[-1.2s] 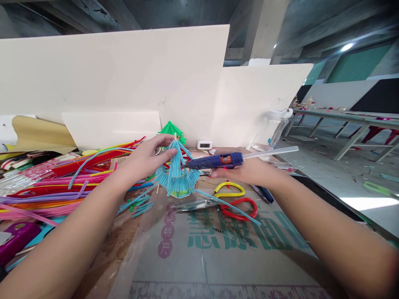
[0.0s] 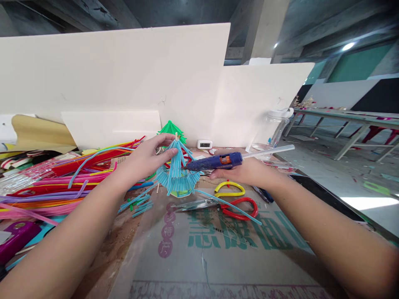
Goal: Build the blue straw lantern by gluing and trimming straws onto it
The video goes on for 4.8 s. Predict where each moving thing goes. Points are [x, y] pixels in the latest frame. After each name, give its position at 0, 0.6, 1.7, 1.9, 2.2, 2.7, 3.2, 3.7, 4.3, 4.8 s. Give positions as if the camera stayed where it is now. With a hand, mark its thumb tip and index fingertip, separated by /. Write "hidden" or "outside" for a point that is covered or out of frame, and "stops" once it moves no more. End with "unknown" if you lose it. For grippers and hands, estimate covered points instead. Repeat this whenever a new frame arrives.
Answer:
dark blue hot glue gun: [218, 162] [216, 164] [216, 167] [216, 167] [217, 164] [218, 161] [219, 160] [221, 156] [224, 152] [229, 148]
right hand: [210, 176]/[203, 161] [208, 180]/[202, 168] [212, 183]/[202, 168] [211, 182]/[202, 167] [211, 179]/[203, 164] [210, 176]/[203, 161] [208, 173]/[208, 168] [210, 168]/[209, 159] [211, 165]/[214, 161] [213, 160]/[213, 156]

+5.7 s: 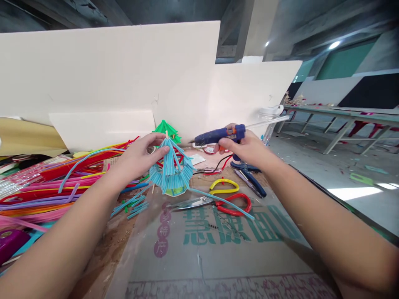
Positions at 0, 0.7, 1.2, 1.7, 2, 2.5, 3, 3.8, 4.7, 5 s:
dark blue hot glue gun: [223, 135] [203, 151] stops
long blue straw: [223, 200] [223, 200] [191, 191] [205, 201] [187, 203] [192, 215] [191, 208] [189, 208] [189, 207] [189, 211]
right hand: [217, 146]/[215, 148] [206, 156]/[210, 154] [198, 192]/[201, 190] [191, 151]/[197, 162] [178, 157]/[184, 168] [180, 162]/[188, 174] [179, 160]/[183, 169] stops

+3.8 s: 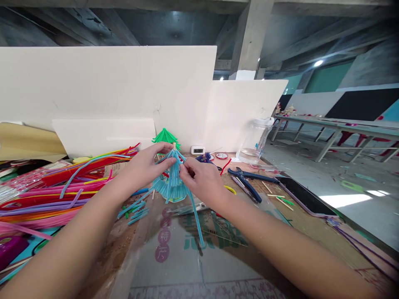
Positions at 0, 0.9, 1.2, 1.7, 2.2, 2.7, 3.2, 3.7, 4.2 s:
long blue straw: [195, 208] [195, 207] [195, 210] [198, 215] [180, 218] [182, 205] [188, 208] [185, 207] [183, 210]
right hand: [182, 166]/[185, 174] [182, 169]/[185, 176] [182, 168]/[186, 176] [181, 170]/[186, 179] [176, 170]/[185, 177] [173, 181]/[180, 191] [177, 181]/[178, 190] [176, 182]/[178, 191] [176, 185]/[176, 194]

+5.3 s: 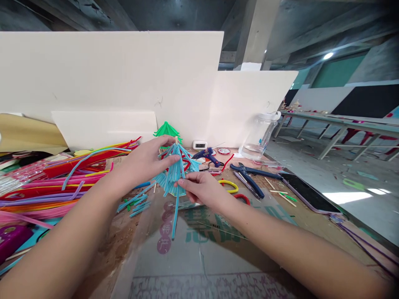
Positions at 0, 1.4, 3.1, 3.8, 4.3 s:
red and yellow scissors: [216, 196] [213, 199] [221, 175] stops
left hand: [179, 155]/[177, 143] [175, 145]/[177, 135] [174, 189]/[170, 198] stops
right hand: [177, 181]/[182, 193] [229, 205]/[212, 194] [221, 187]/[218, 180] [216, 187]/[213, 183] [217, 187]/[212, 183]

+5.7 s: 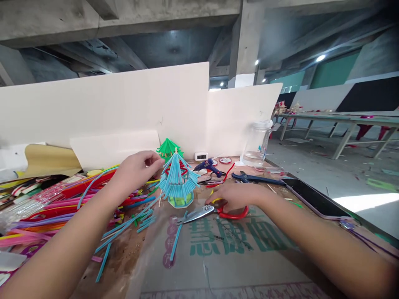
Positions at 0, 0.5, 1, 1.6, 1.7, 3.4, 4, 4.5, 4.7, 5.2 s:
red and yellow scissors: [214, 207] [213, 207] [212, 207] [224, 206] [225, 203] [211, 211] stops
left hand: [166, 162]/[162, 168] [179, 164]/[175, 161] [177, 163]/[177, 161] [178, 164]/[178, 160] [180, 165]/[179, 160] [179, 164]/[173, 169] [179, 167]/[176, 168] [183, 168]/[180, 167] stops
right hand: [227, 212]/[208, 206] [217, 209]/[210, 202] [229, 209]/[210, 203] [231, 225]/[215, 204] [229, 219]/[217, 203] [216, 207]/[211, 204] [184, 165]/[188, 173] [186, 169]/[187, 173] [188, 169]/[190, 174] [190, 165]/[198, 174]

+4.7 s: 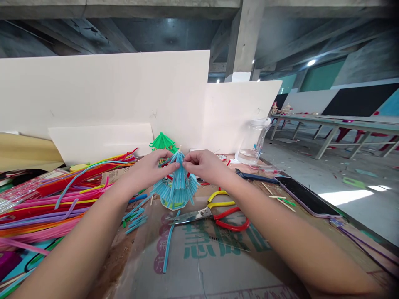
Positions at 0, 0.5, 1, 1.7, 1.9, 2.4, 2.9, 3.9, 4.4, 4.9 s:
blue straw lantern: [177, 184] [177, 183] [170, 181] stops
left hand: [178, 165]/[176, 164] [179, 164]/[176, 163] [168, 162]/[169, 161] unknown
right hand: [184, 165]/[186, 171] [186, 161]/[195, 172] [192, 152]/[197, 152] [192, 154]/[196, 155] [192, 147]/[189, 158] [190, 149]/[177, 161] [186, 164]/[178, 174] [194, 146]/[189, 155] [190, 150]/[187, 159] [182, 164]/[178, 152]

